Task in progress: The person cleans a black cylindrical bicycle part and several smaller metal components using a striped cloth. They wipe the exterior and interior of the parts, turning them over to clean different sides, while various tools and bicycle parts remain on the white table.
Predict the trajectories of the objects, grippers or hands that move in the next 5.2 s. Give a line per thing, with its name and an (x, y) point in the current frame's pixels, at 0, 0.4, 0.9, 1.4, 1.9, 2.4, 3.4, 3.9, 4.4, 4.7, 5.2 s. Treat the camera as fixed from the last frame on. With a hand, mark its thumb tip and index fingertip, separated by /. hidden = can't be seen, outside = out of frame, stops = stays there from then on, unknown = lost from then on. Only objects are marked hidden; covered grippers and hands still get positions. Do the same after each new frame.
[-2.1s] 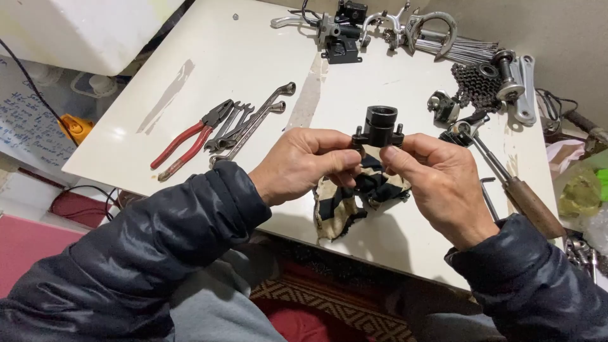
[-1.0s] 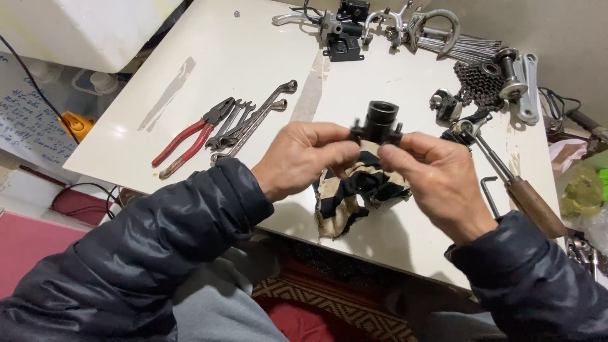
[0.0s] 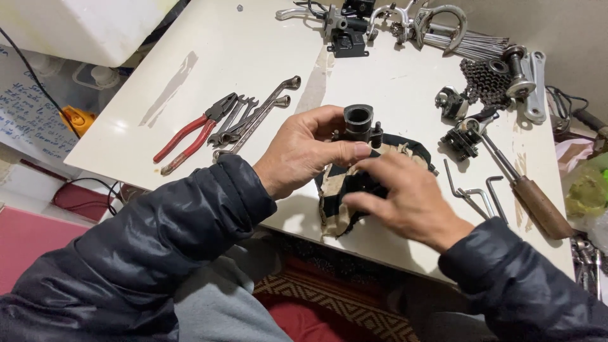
black cylindrical bicycle clamp: (359, 125) (350, 122) (348, 127) (360, 140) (364, 143) (366, 146) (356, 136) (369, 138) (347, 123) (339, 121) (318, 100)
black and beige striped cloth: (359, 186) (365, 175) (366, 170) (366, 182) (376, 176) (369, 193) (363, 177) (361, 182) (358, 175) (350, 177) (360, 158)
left hand: (364, 152)/(372, 118) (358, 150)/(358, 113) (354, 156)/(354, 111) (362, 167)/(367, 131) (367, 170)/(373, 133) (368, 173)/(368, 141) (352, 122)/(344, 129) (369, 142)/(365, 128) (343, 117)/(348, 110) (337, 113)/(338, 109) (313, 97)/(317, 84)
right hand: (345, 201)/(355, 165) (360, 186)/(364, 188) (401, 145)/(399, 137) (384, 153)/(383, 137) (401, 148)/(409, 133) (378, 161)/(379, 146) (394, 154)/(394, 140) (386, 164)/(392, 150) (391, 164)/(392, 146) (362, 199)/(357, 160) (387, 120)/(392, 117)

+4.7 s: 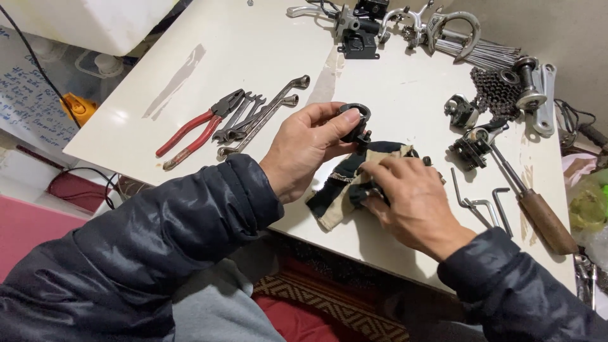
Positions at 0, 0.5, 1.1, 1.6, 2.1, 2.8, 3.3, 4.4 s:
black cylindrical bicycle clamp: (353, 123) (334, 101) (324, 80) (320, 90) (318, 81) (341, 120) (377, 163) (375, 188)
black and beige striped cloth: (359, 181) (374, 162) (330, 150) (359, 120) (373, 85) (377, 105) (360, 126) (360, 126)
left hand: (352, 115)/(352, 110) (331, 98)/(333, 84) (320, 82)/(317, 62) (316, 91)/(314, 68) (315, 86)/(311, 59) (334, 120)/(337, 103) (375, 155)/(371, 154) (375, 209)/(371, 176)
right hand: (369, 203)/(366, 164) (401, 125)/(407, 123) (322, 187)/(300, 165) (329, 152)/(310, 144) (383, 73)/(381, 43) (358, 148)/(343, 129) (382, 200)/(383, 186) (376, 211)/(381, 224)

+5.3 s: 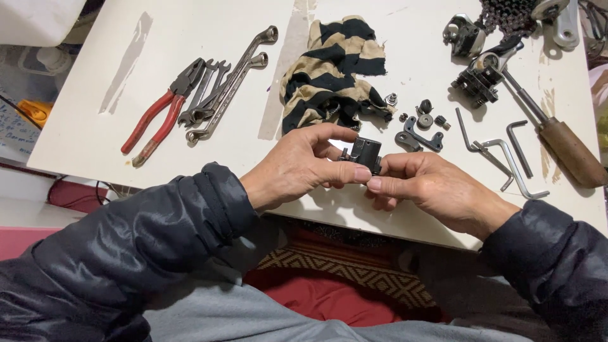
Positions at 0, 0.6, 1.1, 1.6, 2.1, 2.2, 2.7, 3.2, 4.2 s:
black cylindrical bicycle clamp: (364, 155) (362, 160) (362, 162) stops
left hand: (364, 174)/(360, 137) (366, 177)/(353, 144) (367, 182)/(353, 147) (365, 183)/(353, 149) (360, 188)/(352, 146) (361, 189)/(353, 147) (363, 189)/(359, 147) (350, 183)/(363, 149) (350, 177)/(358, 147)
right hand: (366, 183)/(379, 200) (362, 191)/(366, 202) (362, 193)/(365, 203) (361, 194)/(364, 203) (361, 194)/(364, 202) (359, 194)/(366, 205) (360, 194)/(366, 203) (363, 201)/(364, 200) (367, 191)/(372, 190)

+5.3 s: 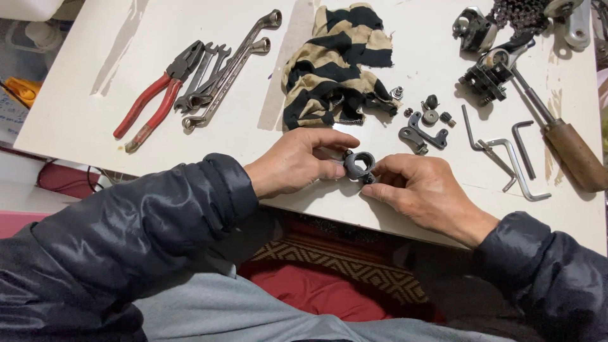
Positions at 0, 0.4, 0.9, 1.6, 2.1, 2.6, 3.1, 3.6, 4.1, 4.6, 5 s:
right hand: (367, 188)/(372, 178) (368, 186)/(372, 176) (367, 187)/(370, 173) (367, 186)/(370, 176) (368, 182)/(372, 173) (368, 183)/(370, 174) (368, 184)/(372, 173) (368, 184)/(372, 174) (367, 183)/(370, 172) (384, 188)/(383, 173) (394, 181)/(394, 170)

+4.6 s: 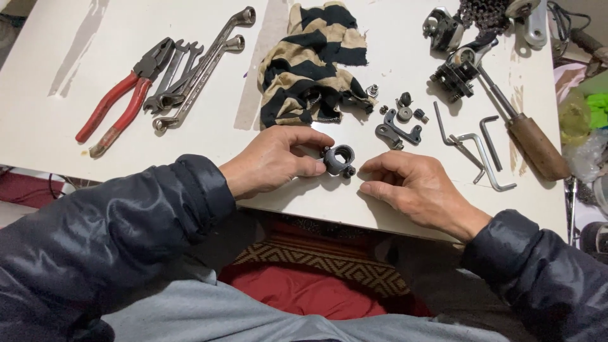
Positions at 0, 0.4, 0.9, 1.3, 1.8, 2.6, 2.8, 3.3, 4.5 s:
black cylindrical bicycle clamp: (339, 160) (339, 160) (340, 133) (274, 59) (258, 75) (244, 76) (244, 78) (249, 91) (249, 91)
small black lever arm with bolt: (389, 137) (389, 137) (390, 136) (392, 135) (398, 133) (409, 135) (407, 137) (404, 138) (368, 136)
left hand: (321, 168)/(330, 143) (321, 168)/(329, 143) (323, 145)/(333, 115) (266, 77)/(265, 59) (247, 89)/(253, 68) (247, 95)/(237, 74) (248, 96)/(238, 72) (255, 114)/(234, 70) (363, 130)/(363, 131)
right hand: (363, 185)/(361, 170) (372, 177)/(372, 166) (394, 147)/(404, 137) (402, 139)/(405, 148) (408, 142)/(405, 144) (411, 143)/(402, 147) (409, 145)/(406, 150) (414, 144)/(404, 146) (391, 146)/(378, 165)

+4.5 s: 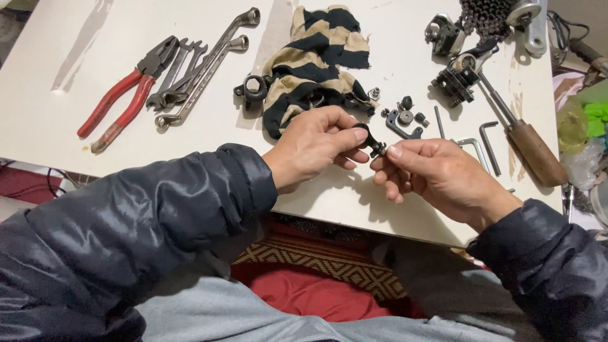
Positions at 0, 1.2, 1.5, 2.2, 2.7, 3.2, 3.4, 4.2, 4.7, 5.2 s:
small black lever arm with bolt: (369, 139) (374, 141) (375, 141) (374, 141) (375, 144) (383, 151) (383, 152) (382, 154) stops
left hand: (363, 133)/(363, 134) (369, 134)/(367, 137) (370, 135)/(368, 139) (371, 134)/(367, 139) (377, 142)/(378, 125) (380, 148)/(380, 143) (380, 149)/(379, 144) (378, 148)/(378, 143) (378, 153)/(378, 146) (376, 154)/(376, 149)
right hand: (391, 150)/(377, 168) (393, 155)/(379, 156) (389, 164)/(385, 157) (393, 158)/(383, 161) (392, 159)/(390, 152) (395, 155)/(386, 156) (397, 152)/(388, 156) (397, 148)/(384, 165) (394, 151)/(382, 167) (389, 152)/(380, 168)

